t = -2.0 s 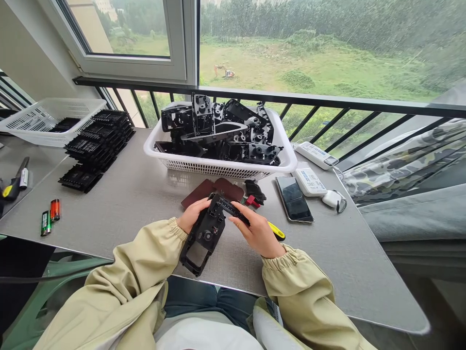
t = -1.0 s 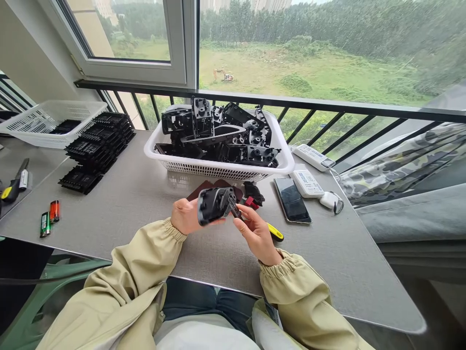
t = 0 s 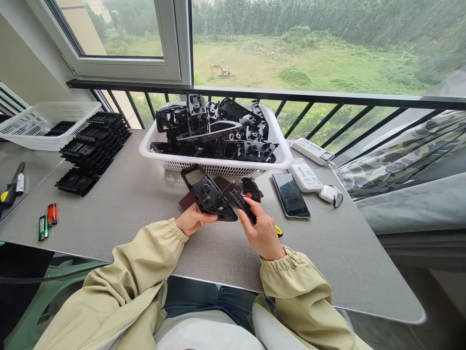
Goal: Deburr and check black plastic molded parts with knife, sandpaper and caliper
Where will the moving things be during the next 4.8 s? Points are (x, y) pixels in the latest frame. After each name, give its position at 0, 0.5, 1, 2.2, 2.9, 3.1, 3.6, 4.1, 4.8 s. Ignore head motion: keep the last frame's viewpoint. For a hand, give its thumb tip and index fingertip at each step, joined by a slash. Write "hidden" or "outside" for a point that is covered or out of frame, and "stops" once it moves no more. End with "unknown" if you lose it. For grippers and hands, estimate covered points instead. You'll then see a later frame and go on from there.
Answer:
black molded plastic housing: (207, 193) (204, 192) (205, 192) (194, 196) (197, 209) (195, 210) (205, 215) (217, 221) (221, 210)
black caliper: (242, 205) (241, 206) (242, 206) (244, 206) (237, 205) (239, 202) (244, 219) (240, 210) (236, 201)

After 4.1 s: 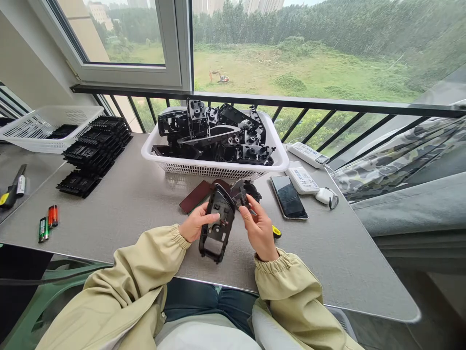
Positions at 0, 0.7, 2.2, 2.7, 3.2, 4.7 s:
black molded plastic housing: (217, 223) (221, 211) (208, 223) (208, 223) (209, 224) (260, 252)
black caliper: (240, 211) (236, 202) (240, 231) stops
small red piece: (248, 199) (248, 199) (247, 200) (247, 200) (222, 216) (249, 201)
left hand: (221, 216)/(222, 210) (220, 213)/(225, 206) (212, 205)/(214, 202) (214, 207)/(215, 203) (217, 209)/(216, 205) (286, 256)/(281, 239)

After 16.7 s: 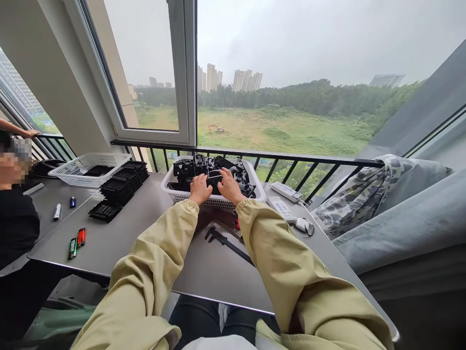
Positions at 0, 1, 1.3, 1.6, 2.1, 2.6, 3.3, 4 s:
black caliper: (227, 244) (227, 244) (227, 244) (227, 244) (227, 244) (227, 244) (223, 240) (233, 225)
black molded plastic bezel: (214, 178) (213, 180) (216, 176) (216, 183) (217, 213) (208, 229) (203, 227) (203, 229)
left hand: (209, 186)/(210, 177) (202, 185)/(203, 180) (200, 179)/(200, 178) (202, 184)/(202, 183) (210, 196)/(226, 214) (206, 212)/(213, 216) (198, 213)/(204, 211) (198, 213)/(206, 212)
right hand: (220, 184)/(215, 172) (225, 178)/(222, 174) (229, 180)/(229, 172) (221, 190)/(224, 192) (217, 241)/(210, 242) (219, 231)/(214, 231) (227, 247)/(223, 237) (233, 230)/(231, 236)

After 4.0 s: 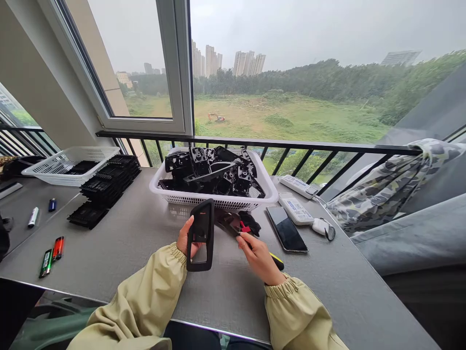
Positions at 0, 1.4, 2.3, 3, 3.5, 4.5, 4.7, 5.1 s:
black caliper: (237, 231) (227, 250) (227, 246) (227, 245) (226, 251) stops
black molded plastic bezel: (201, 235) hidden (208, 246) (208, 246) (209, 246) hidden hidden hidden
right hand: (237, 236)/(235, 243) (232, 260)/(224, 245) (236, 254)/(226, 243) (238, 251)/(228, 239) (234, 260)/(227, 245) stops

